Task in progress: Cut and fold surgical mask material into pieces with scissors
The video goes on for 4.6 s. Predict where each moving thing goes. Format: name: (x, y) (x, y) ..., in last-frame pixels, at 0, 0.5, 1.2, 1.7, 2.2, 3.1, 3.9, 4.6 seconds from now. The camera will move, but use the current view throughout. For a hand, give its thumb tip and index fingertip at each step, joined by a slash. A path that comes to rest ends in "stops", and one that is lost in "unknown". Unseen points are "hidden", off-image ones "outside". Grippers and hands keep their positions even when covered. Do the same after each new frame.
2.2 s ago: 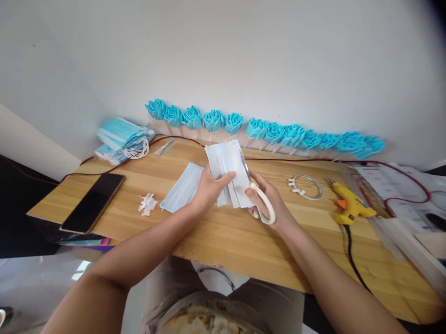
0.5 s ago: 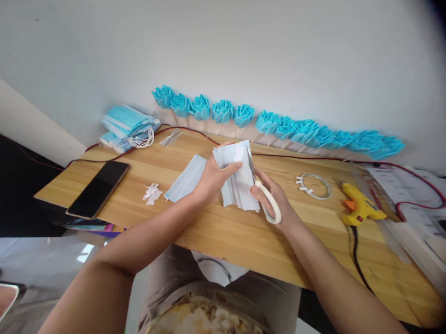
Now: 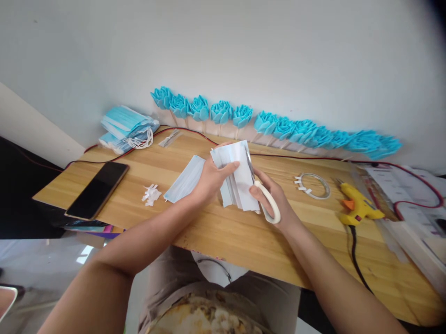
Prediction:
left hand: (241, 161)/(230, 144) (241, 161)/(230, 144) (241, 161)/(229, 143) (239, 159)/(225, 139) (245, 163)/(234, 141) (248, 168)/(238, 148) stops
right hand: (246, 185)/(243, 165) (244, 187)/(244, 166) (244, 186)/(244, 166) (239, 191)/(238, 171) (239, 189)/(235, 177) (245, 186)/(243, 163) stops

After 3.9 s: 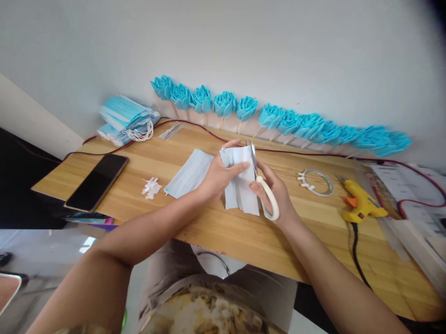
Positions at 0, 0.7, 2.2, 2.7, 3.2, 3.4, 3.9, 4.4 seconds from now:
white and pale blue surgical mask: (240, 177) (240, 178) (223, 161) (242, 190) (254, 158) (249, 157) (255, 149) (235, 145)
white-handled scissors: (259, 181) (260, 180) (287, 181) (293, 172) (317, 161) (312, 163) (308, 167) (267, 183)
left hand: (253, 162)/(241, 142) (252, 162)/(242, 142) (232, 147)/(221, 127) (262, 184)/(258, 150) (236, 154)/(224, 131) (232, 145)/(218, 126) (241, 141)/(255, 139) (224, 136)/(233, 132)
right hand: (245, 181)/(248, 157) (246, 179)/(247, 159) (283, 185)/(258, 163) (265, 177)/(268, 158) (284, 164)/(290, 147) (281, 166)/(287, 148) (281, 163)/(287, 155) (268, 185)/(265, 178)

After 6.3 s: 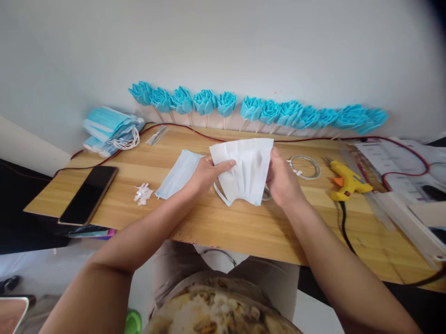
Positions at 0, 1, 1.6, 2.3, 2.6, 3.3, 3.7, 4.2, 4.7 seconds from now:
white and pale blue surgical mask: (242, 169) (229, 153) (221, 145) (218, 140) (220, 140) (217, 142) (227, 154) (237, 170) (238, 166)
left hand: (238, 161)/(233, 160) (219, 140)/(221, 141) (221, 142)/(218, 134) (216, 137)/(212, 128) (217, 138)/(214, 129) (213, 135)/(210, 127) (234, 154)/(229, 141) (242, 170)/(239, 163) (232, 154)/(230, 160)

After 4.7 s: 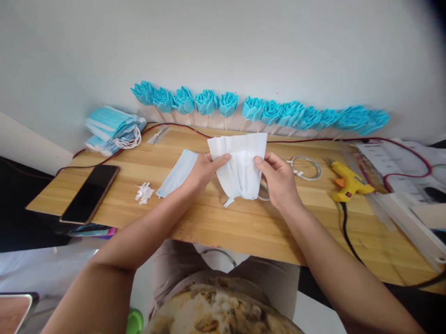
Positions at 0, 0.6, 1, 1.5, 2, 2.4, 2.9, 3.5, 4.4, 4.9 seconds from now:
white and pale blue surgical mask: (239, 165) (244, 170) (244, 168) (249, 168) (237, 154) (246, 152) (247, 150) (241, 145) (240, 155) (236, 151)
left hand: (233, 154)/(231, 159) (228, 148)/(227, 159) (223, 142)/(227, 153) (241, 163)/(236, 161) (234, 155)/(229, 163) (229, 148)/(223, 162) (241, 158)/(233, 169) (238, 163)/(231, 173) (239, 158)/(231, 169) (234, 154)/(231, 163)
right hand: (253, 157)/(255, 162) (259, 154)/(260, 163) (265, 150)/(262, 159) (265, 149)/(261, 157) (250, 158)/(251, 165) (261, 152)/(262, 160) (262, 152)/(260, 157) (248, 160)/(248, 157) (244, 164)/(243, 161) (246, 162)/(243, 157)

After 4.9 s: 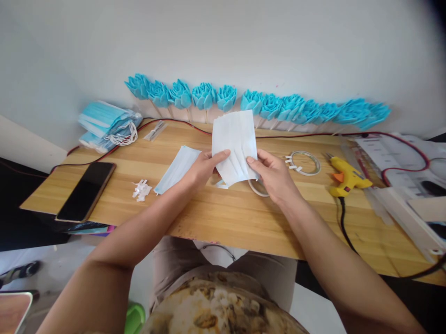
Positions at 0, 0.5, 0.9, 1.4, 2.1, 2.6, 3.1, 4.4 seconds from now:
white and pale blue surgical mask: (234, 147) (226, 140) (225, 146) (239, 141) (227, 143) (221, 148) (219, 143) (186, 135)
white-handled scissors: (256, 185) (256, 185) (256, 185) (256, 185) (256, 185) (256, 185) (256, 185) (246, 174)
left hand: (233, 149)/(229, 159) (226, 142)/(225, 146) (222, 138)/(219, 146) (215, 134)/(211, 141) (227, 143)/(226, 138) (221, 141)/(218, 137) (239, 157)/(234, 151) (212, 136)/(206, 155)
right hand: (245, 157)/(241, 153) (246, 161)/(239, 146) (244, 159)/(246, 144) (264, 144)/(255, 149) (244, 158)/(245, 162) (242, 161)/(240, 165) (246, 157)/(245, 161) (256, 178)/(247, 165)

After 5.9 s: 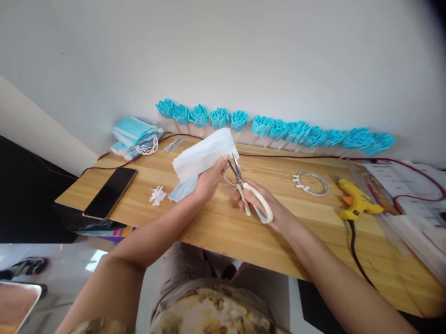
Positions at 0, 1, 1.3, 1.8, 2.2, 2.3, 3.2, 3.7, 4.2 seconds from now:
white and pale blue surgical mask: (206, 155) (213, 156) (213, 156) (213, 156) (214, 156) (214, 156) (214, 156) (214, 152) (215, 153)
white-handled scissors: (245, 188) (252, 184) stops
left hand: (229, 152)/(223, 171) (238, 162)/(231, 176) (239, 163)/(230, 177) (239, 163)/(230, 177) (239, 163)/(233, 176) (240, 163)/(235, 176) (241, 160)/(230, 177) (231, 153)/(226, 167) (231, 155)/(225, 169)
right hand: (240, 188)/(231, 184) (247, 184)/(237, 176) (248, 184)/(237, 176) (248, 184)/(236, 178) (248, 182)/(238, 177) (247, 183)/(237, 178) (243, 182)/(238, 181) (246, 182)/(239, 178) (247, 181)/(238, 176)

